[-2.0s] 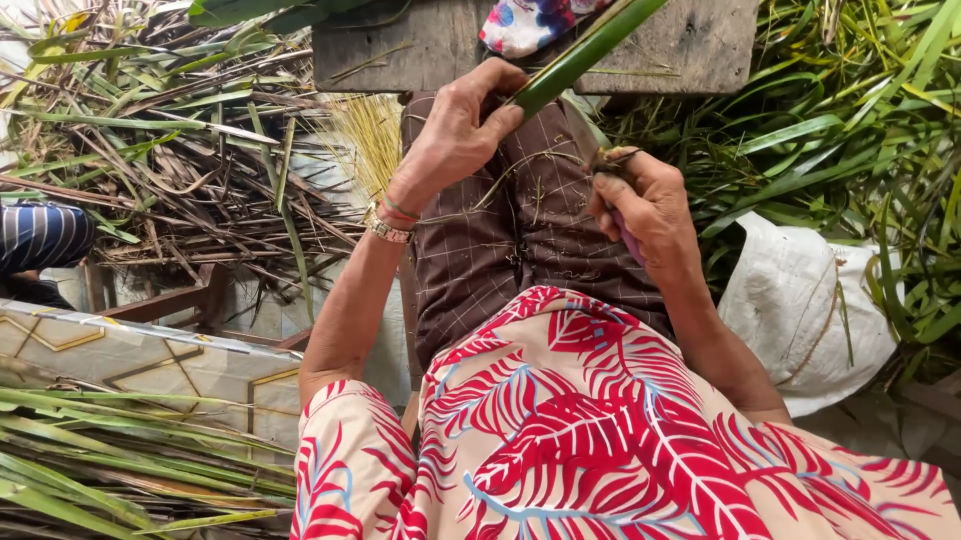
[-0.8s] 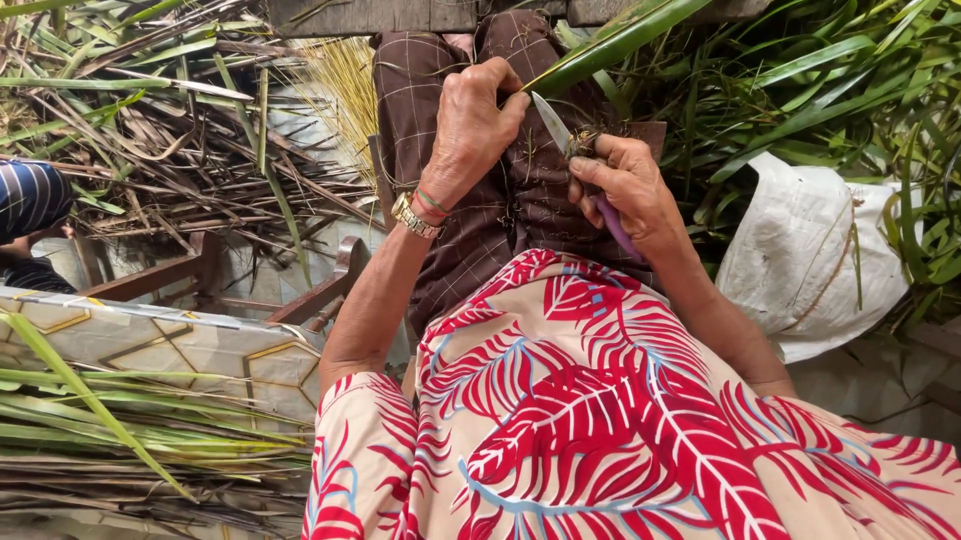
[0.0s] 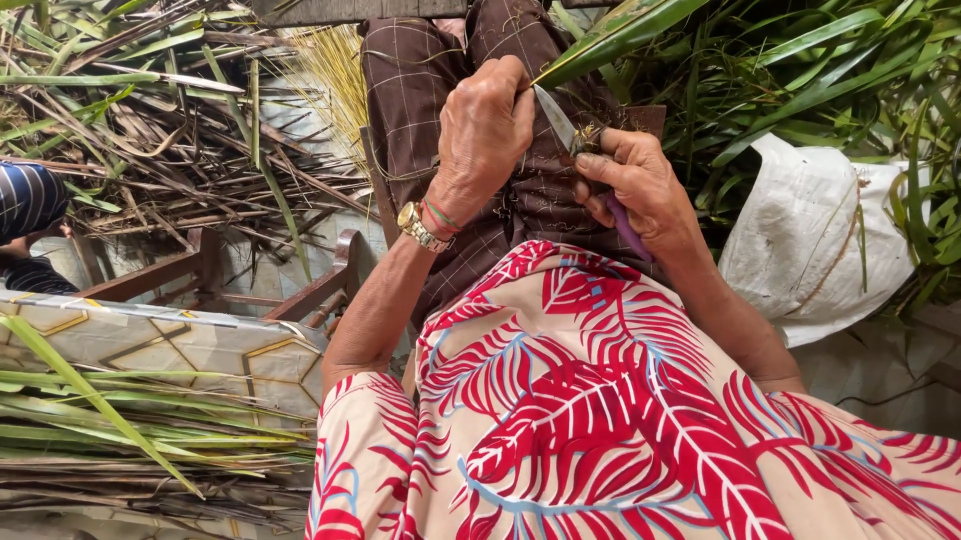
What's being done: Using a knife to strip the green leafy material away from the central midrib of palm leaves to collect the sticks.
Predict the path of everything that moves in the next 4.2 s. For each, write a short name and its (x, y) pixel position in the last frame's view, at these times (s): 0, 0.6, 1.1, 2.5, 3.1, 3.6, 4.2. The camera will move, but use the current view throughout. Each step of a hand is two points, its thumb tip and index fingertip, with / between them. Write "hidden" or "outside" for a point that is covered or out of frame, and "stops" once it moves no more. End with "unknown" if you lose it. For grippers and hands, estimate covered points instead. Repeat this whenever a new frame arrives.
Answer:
purple-handled knife: (589, 165) (608, 132) (762, 73) (783, 63) (840, 62) (682, 115) (774, 73)
green palm leaf with midrib: (619, 36) (653, 39) (654, 66) (773, 28) outside (731, 31) (692, 95)
left hand: (526, 86)/(514, 100) (571, 111)/(563, 115) (542, 134)/(521, 143) (745, 45)/(751, 41) (662, 33)/(667, 37) (660, 89)/(665, 98) (585, 160)/(585, 177)
right hand: (576, 157)/(574, 165) (592, 118)/(597, 124) (755, 13)/(760, 17) (768, 20)/(782, 31) (835, 51)/(850, 26) (668, 114)/(666, 75) (779, 46)/(765, 28)

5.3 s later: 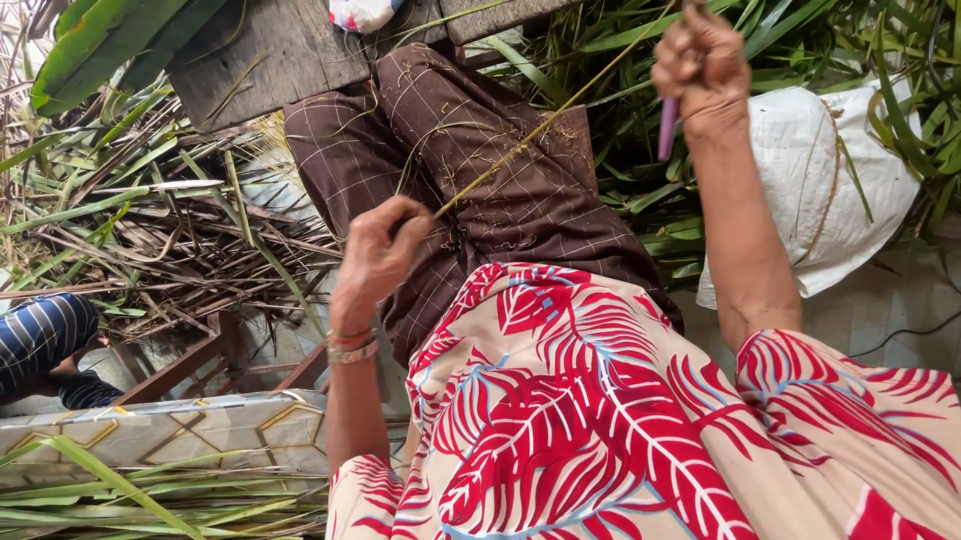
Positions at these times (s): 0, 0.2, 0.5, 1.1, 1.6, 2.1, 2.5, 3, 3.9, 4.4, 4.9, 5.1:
purple-handled knife: (676, 63) (717, 55) (548, 171) (533, 176) (544, 154) (652, 75) (681, 68) (651, 83) (703, 61) (728, 23) (723, 38) (715, 48)
green palm leaf with midrib: (559, 111) (537, 100) (558, 75) (557, 78) (563, 80) (552, 122) (558, 120) (553, 113) (581, 79) (591, 99) (577, 102) (572, 106)
left hand: (426, 221)/(432, 227) (393, 230)/(399, 234) (472, 169)/(484, 174) (506, 150)/(519, 139) (511, 166)/(515, 172) (454, 228)/(457, 240) (437, 237)/(436, 251) (454, 222)/(456, 234) (489, 208)/(493, 219) (460, 219)/(461, 218) (428, 201)/(429, 202) (423, 192)/(423, 194)
right hand: (683, 7)/(688, 10) outside/(724, 12) (537, 181)/(523, 138) (524, 177)/(520, 144) (541, 146)/(542, 125) (649, 27)/(657, 32) (690, 9)/(695, 29) (647, 40)/(647, 15) (695, 47)/(689, 37) outside outside outside/(700, 11)

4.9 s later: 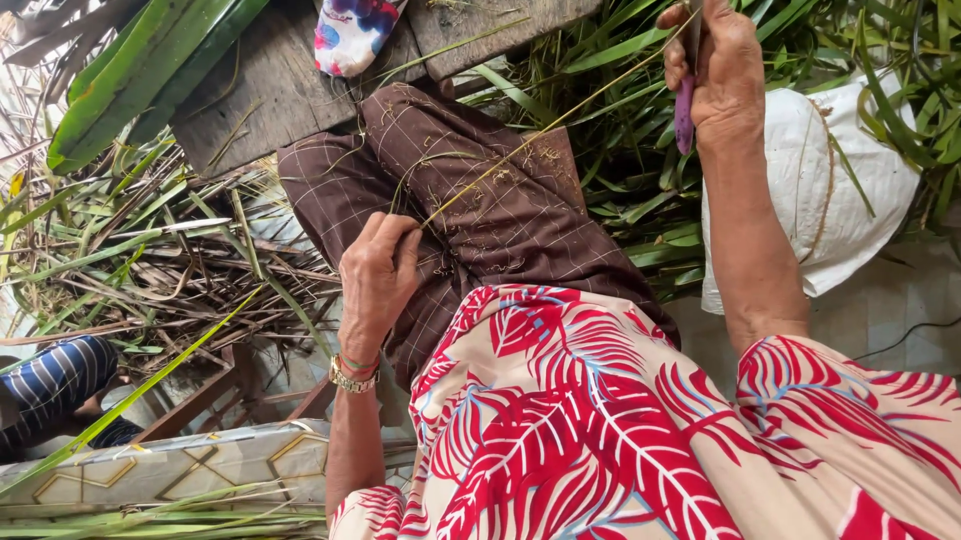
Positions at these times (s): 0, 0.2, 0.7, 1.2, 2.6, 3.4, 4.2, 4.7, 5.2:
purple-handled knife: (691, 57) (684, 67) (667, 91) (659, 221) (573, 161) (593, 163) (578, 197) (595, 172) (538, 212)
green palm leaf with midrib: (553, 127) (548, 131) (536, 129) (387, 141) (508, 172) (517, 182) (520, 183) (523, 180) (542, 172)
left hand: (416, 231)/(417, 232) (410, 223)/(411, 224) (405, 210)/(403, 213) (310, 163)/(326, 167) (496, 197)/(469, 172) (470, 218)/(474, 232) (480, 218)/(480, 232) (457, 226)/(477, 231) (482, 214)/(493, 223)
right hand: outside/(666, 21) outside/(666, 33) (692, 30)/(648, 75) (671, 196)/(659, 244) (553, 141)/(539, 125) (578, 136)/(553, 124) (559, 192)/(534, 160) (587, 146)/(564, 131) (528, 204)/(501, 191)

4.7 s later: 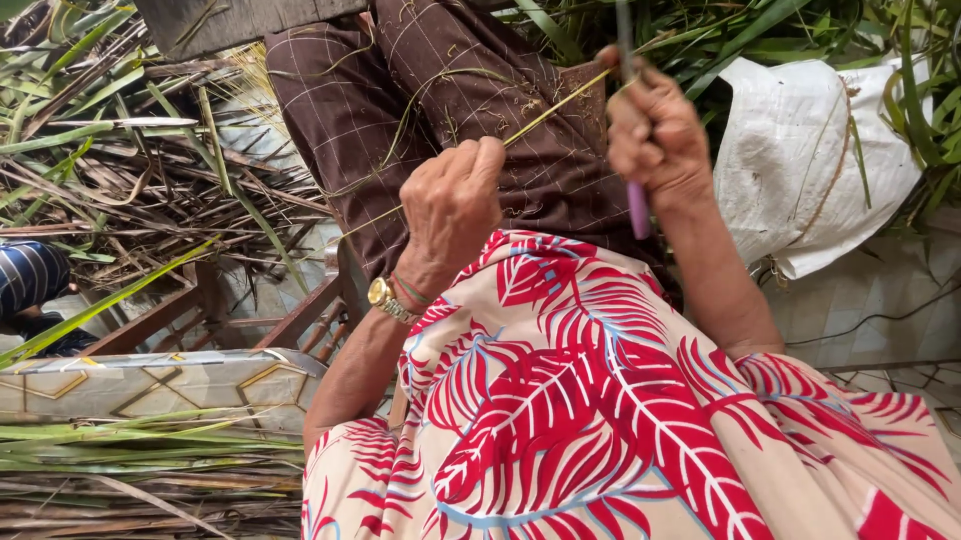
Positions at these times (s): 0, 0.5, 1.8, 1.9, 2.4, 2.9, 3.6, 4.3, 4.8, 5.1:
purple-handled knife: (631, 112) (566, 149) (554, 168) (560, 158) (629, 96) (596, 103) (534, 126) (578, 126) (579, 140) (569, 146)
green palm leaf with midrib: (553, 110) (580, 101) (582, 92) (587, 93) (547, 148) (164, 134) (291, 196) hidden hidden hidden
left hand: (473, 152)/(493, 161) (504, 141)/(514, 154) (518, 162)/(530, 178) (511, 168)/(524, 186) (470, 215)/(467, 240) (164, 147)/(174, 133) (282, 211)/(279, 190) outside unknown
right hand: (627, 80)/(605, 58) (557, 138)/(527, 118) (544, 162)/(518, 131) (554, 156)/(537, 126) (621, 83)/(598, 87) (578, 75)/(567, 78) (515, 112)/(508, 117) (559, 110)/(551, 74) (565, 132)/(553, 119) (554, 151)/(541, 117)

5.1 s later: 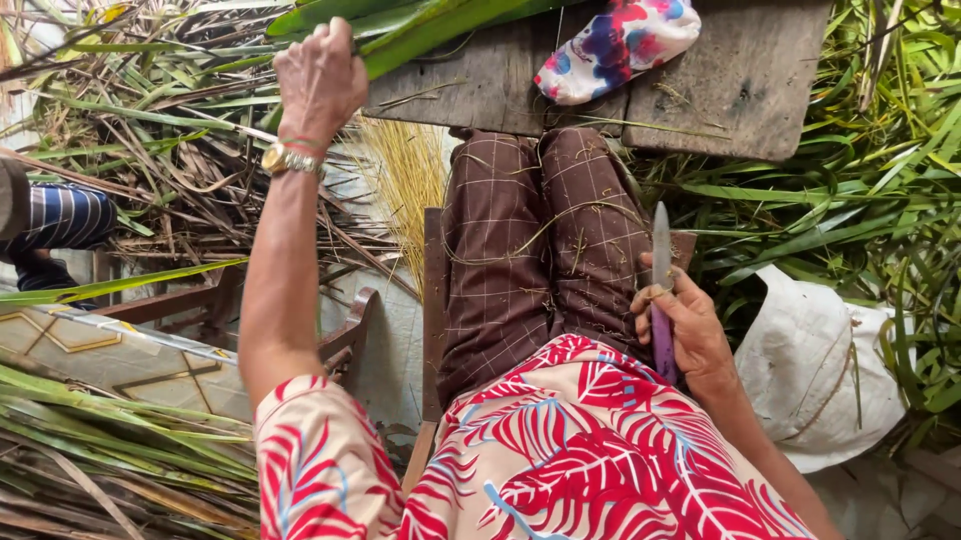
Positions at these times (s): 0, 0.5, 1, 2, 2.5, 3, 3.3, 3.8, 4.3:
purple-handled knife: (662, 289) (648, 282) (616, 302) (616, 313) (712, 235) (909, 241) (944, 288) (914, 299) outside
green palm leaf with midrib: (435, 27) (547, 90) (667, 168) (658, 188) (669, 211) (718, 208) (750, 218) (748, 212) (578, 86)
left hand: (343, 52)/(340, 52) (401, 154)/(413, 148) (548, 219)/(543, 221) (573, 226)/(566, 237) (556, 248)/(549, 260) (497, 213)/(493, 224) (532, 205)/(528, 213) (495, 199)/(496, 203) (438, 180)/(440, 182)
right hand: (650, 289)/(643, 259) (644, 291)/(632, 280) (608, 313)/(595, 312) (609, 317)/(602, 329) (699, 234)/(693, 238) (912, 224)/(922, 231) (941, 274)/(934, 267) (942, 290)/(932, 302) outside

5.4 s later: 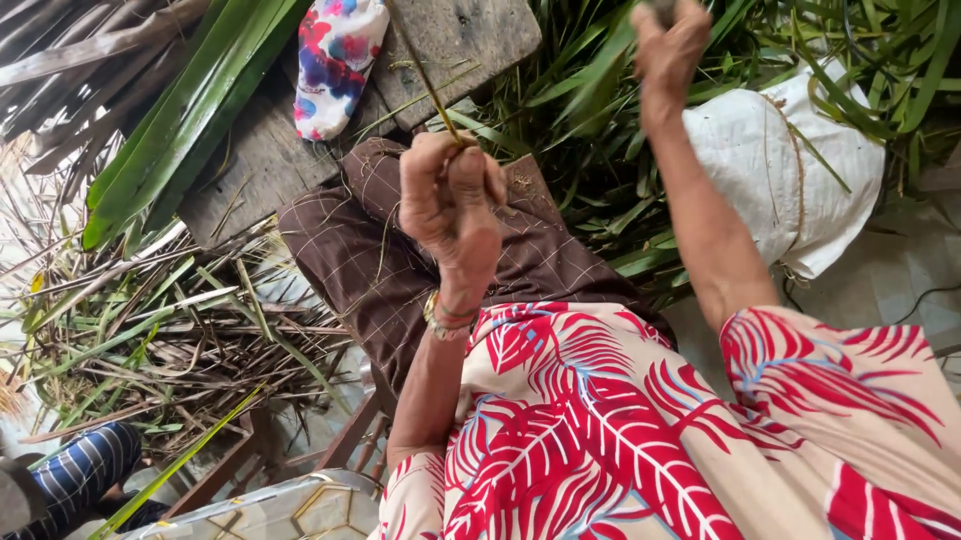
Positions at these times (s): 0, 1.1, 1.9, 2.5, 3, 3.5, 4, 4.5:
purple-handled knife: (661, 15) (522, 185) (556, 129) (569, 109) (622, 71) (717, 46) (515, 179) (518, 195)
green palm leaf with midrib: (420, 72) (559, 107) (538, 130) (526, 146) (496, 182) (407, 165) (508, 102) (520, 118)
left hand: (473, 152)/(473, 146) (514, 181)/(528, 175) (487, 213)/(487, 221) (442, 269)/(444, 271) (369, 330)/(373, 332) (310, 344)/(315, 347) (475, 175)/(486, 185) (492, 174)/(502, 176)
right hand: (634, 13)/(644, 6) (526, 198)/(514, 171) (550, 132)/(543, 121) (564, 104)/(552, 94) (620, 49)/(605, 38) (713, 1)/(716, 11) (513, 188)/(502, 151) (517, 204)/(500, 166)

